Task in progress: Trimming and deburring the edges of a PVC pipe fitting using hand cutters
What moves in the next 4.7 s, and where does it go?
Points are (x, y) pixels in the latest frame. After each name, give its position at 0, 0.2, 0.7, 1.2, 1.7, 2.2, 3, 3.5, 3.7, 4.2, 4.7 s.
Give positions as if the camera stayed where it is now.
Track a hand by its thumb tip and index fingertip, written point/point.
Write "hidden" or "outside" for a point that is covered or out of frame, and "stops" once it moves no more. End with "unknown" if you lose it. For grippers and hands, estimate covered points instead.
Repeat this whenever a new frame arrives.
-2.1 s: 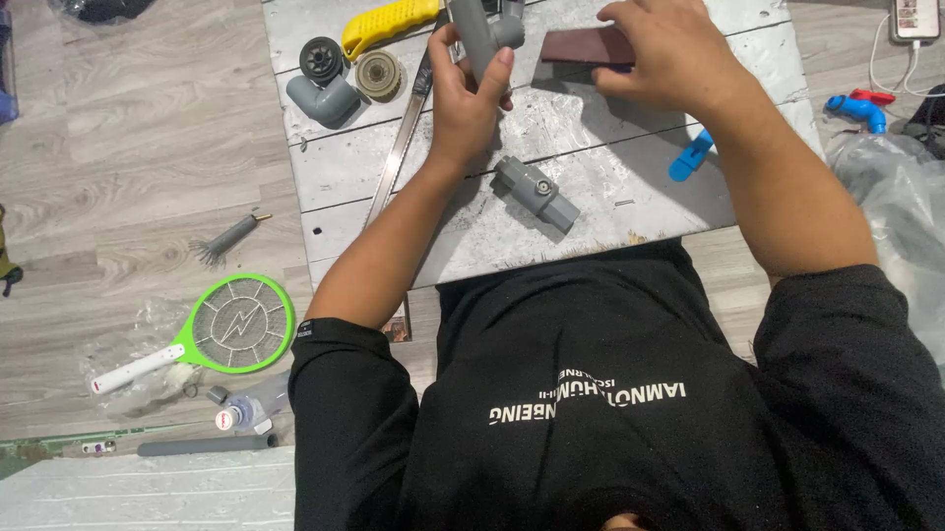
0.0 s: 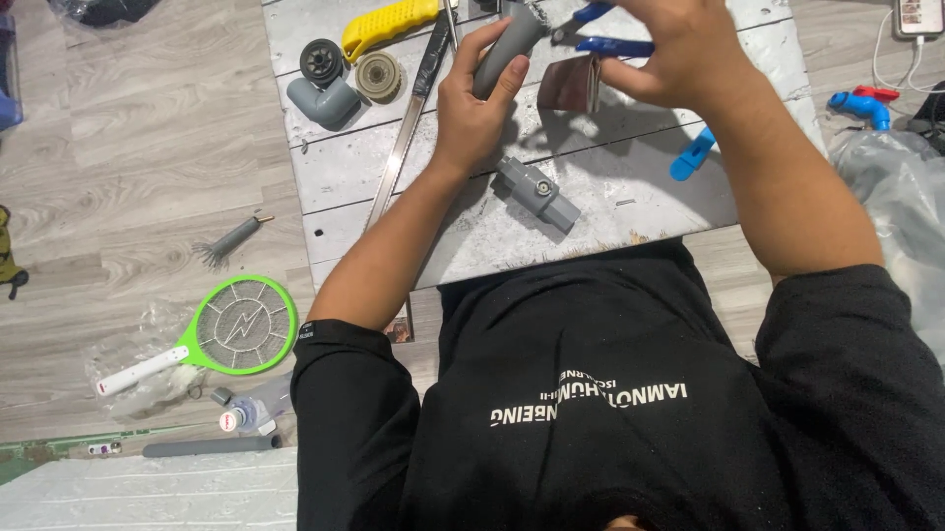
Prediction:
gray PVC tee fitting: (505, 50) (503, 48) (505, 49) (508, 57) (512, 59) (516, 61) (527, 69) (531, 79) (528, 60) (517, 44) (515, 47)
blue-handled flush cutters: hidden hidden (591, 19) (591, 31) (593, 35) (598, 39) (608, 49) (612, 65) (615, 45) (596, 23) (583, 33)
left hand: (525, 67)/(509, 25) (521, 63)/(506, 22) (522, 63)/(507, 22) (525, 70)/(511, 30) (530, 73)/(512, 36) (532, 79)/(521, 44) (538, 89)/(537, 55) (540, 102)/(543, 61) (537, 85)/(535, 39) (527, 73)/(518, 17) (524, 72)/(511, 31)

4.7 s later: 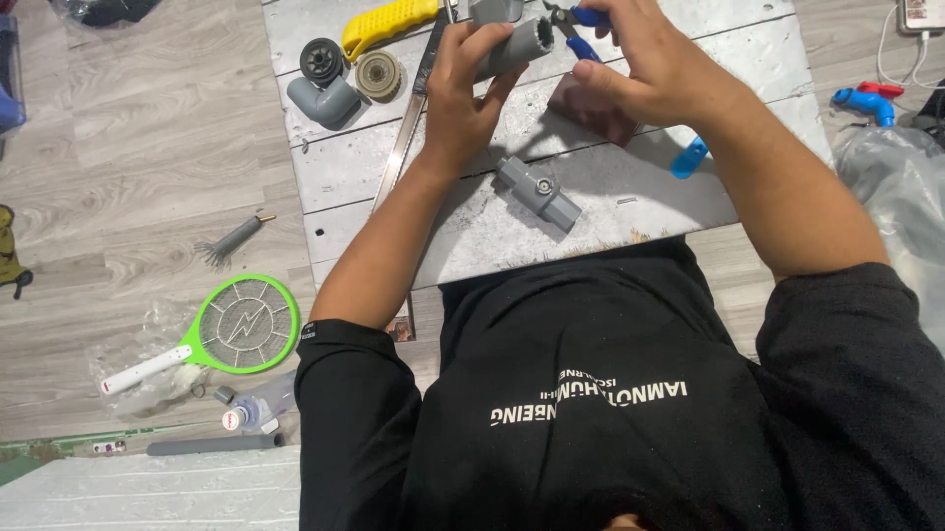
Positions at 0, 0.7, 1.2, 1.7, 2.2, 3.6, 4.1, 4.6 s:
gray PVC tee fitting: (511, 44) (510, 51) (511, 49) (511, 47) (510, 52) (518, 57) (514, 53) (518, 68)
blue-handled flush cutters: (579, 30) (576, 41) (578, 44) (583, 39) (583, 29) (589, 41) stops
left hand: (521, 70)/(507, 29) (521, 75)/(512, 33) (506, 79)/(514, 35) (520, 76)/(514, 31) (531, 77)/(512, 26) (527, 83)/(522, 38) (531, 78)/(521, 28) (541, 87)/(526, 39)
right hand: (580, 72)/(580, 11) (582, 76)/(570, 37) (578, 76)/(576, 40) (579, 69)/(582, 32) (586, 65)/(578, 14) (583, 74)/(592, 36) unknown

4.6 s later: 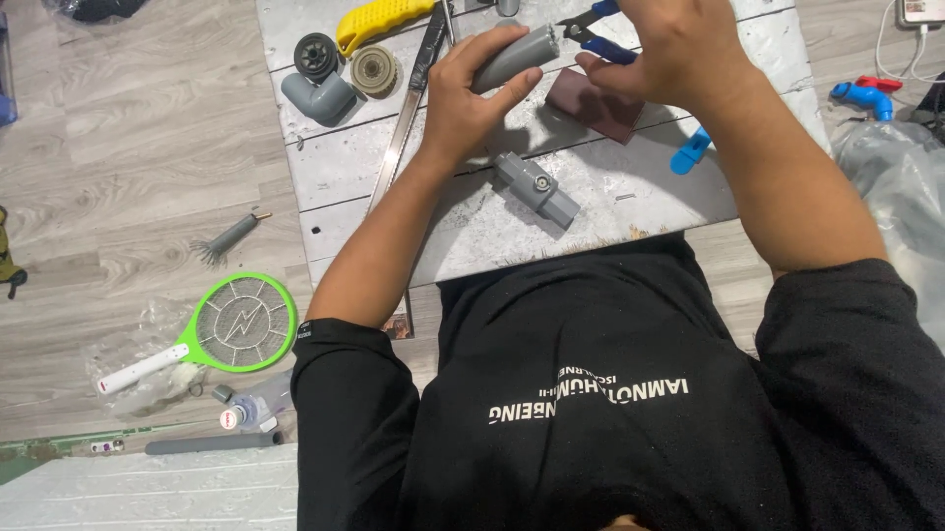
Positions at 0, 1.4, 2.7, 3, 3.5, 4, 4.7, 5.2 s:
gray PVC tee fitting: (515, 59) (522, 77) (526, 70) (522, 68) (522, 69) (520, 70) (489, 29) (501, 30)
blue-handled flush cutters: (594, 31) (594, 47) (597, 32) (592, 38) (591, 47) (594, 46) (590, 28) (591, 11)
left hand: (539, 79)/(524, 29) (543, 93)/(537, 51) (549, 92)/(538, 39) (546, 92)/(536, 41) (543, 94)/(512, 47) (543, 94)/(509, 55) (476, 38)/(482, 38) (507, 61)/(504, 28)
right hand: (588, 48)/outside (595, 62)/(592, 5) (595, 77)/(583, 10) (591, 83)/(574, 16) (588, 86)/(584, 40) (593, 73)/(596, 41) (581, 61)/outside (581, 42)/outside

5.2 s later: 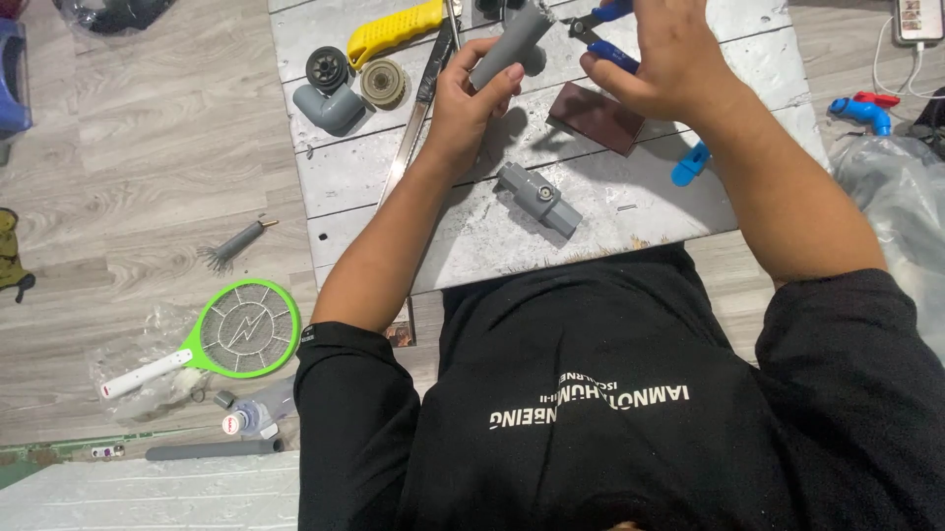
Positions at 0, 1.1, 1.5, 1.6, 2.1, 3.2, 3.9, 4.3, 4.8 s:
left hand: (518, 75)/(515, 45) (525, 79)/(505, 28) (523, 76)/(504, 28) (522, 76)/(504, 27) (521, 80)/(503, 32) (524, 78)/(504, 40) (522, 78)/(502, 41) (524, 78)/(500, 45) (525, 80)/(499, 48)
right hand: (589, 59)/(607, 5) (575, 76)/(598, 26) (574, 74)/(594, 31) (573, 75)/(595, 37) (574, 73)/(591, 36) (568, 74)/(586, 47) (565, 77)/(589, 33) (562, 73)/(591, 38) (563, 72)/(591, 42)

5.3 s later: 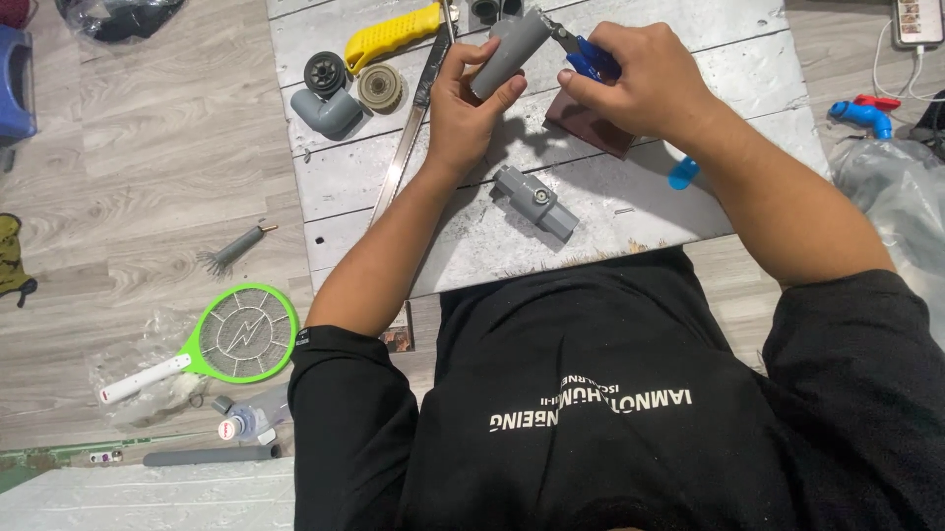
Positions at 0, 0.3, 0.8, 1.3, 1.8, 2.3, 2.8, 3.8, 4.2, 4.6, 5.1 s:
blue-handled flush cutters: (582, 50) (584, 50) (585, 48) (581, 38) (583, 49) (586, 55) (592, 50) (596, 27) (584, 47) stops
left hand: (523, 87)/(497, 62) (524, 88)/(500, 56) (518, 85)/(498, 59) (502, 69)/(496, 43) (502, 67)/(496, 41) (516, 77)/(504, 60) (525, 89)/(507, 70) (523, 81)/(469, 13) (523, 80)/(472, 13) (520, 85)/(513, 38) (521, 93)/(521, 42)
right hand: (563, 77)/(592, 67) (566, 79)/(594, 70) (565, 76)/(591, 59) (570, 69)/(570, 28) (572, 76)/(569, 40) (576, 78)/(585, 67) (577, 70)/(592, 47) (586, 49)/outside (569, 77)/(586, 21) (563, 84)/(579, 31) (566, 76)/(584, 29)

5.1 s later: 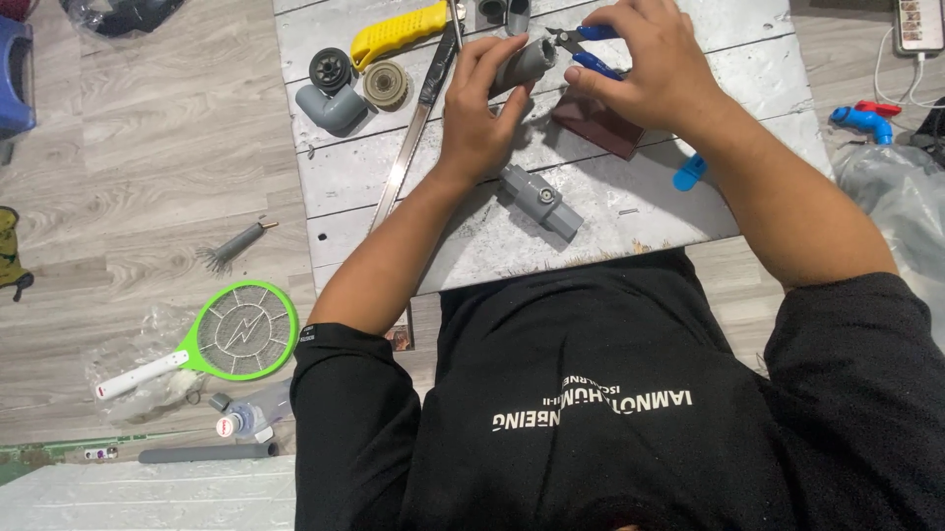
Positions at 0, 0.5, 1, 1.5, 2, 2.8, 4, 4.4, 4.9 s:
gray PVC tee fitting: (523, 66) (528, 72) (531, 74) (531, 74) (515, 77) (515, 85) (520, 95) (514, 80) (515, 82)
blue-handled flush cutters: (585, 44) (585, 55) (586, 61) (592, 44) (587, 54) (582, 69) (592, 80) (584, 62) (584, 69)
left hand: (526, 92)/(526, 40) (530, 95)/(535, 52) (533, 96)/(538, 58) (541, 94)/(524, 43) (519, 79)/(511, 56) (520, 87)/(510, 76) (527, 88)/(522, 83) (524, 73)/(514, 65) (529, 82)/(516, 69)
right hand: (571, 75)/(590, 28) (568, 86)/(586, 42) (566, 90)/(585, 60) (575, 67)/(591, 32) (576, 82)/(579, 31) (574, 87)/(579, 32) (595, 87)/(602, 67) (579, 78)/(583, 38) (572, 82)/(577, 44)

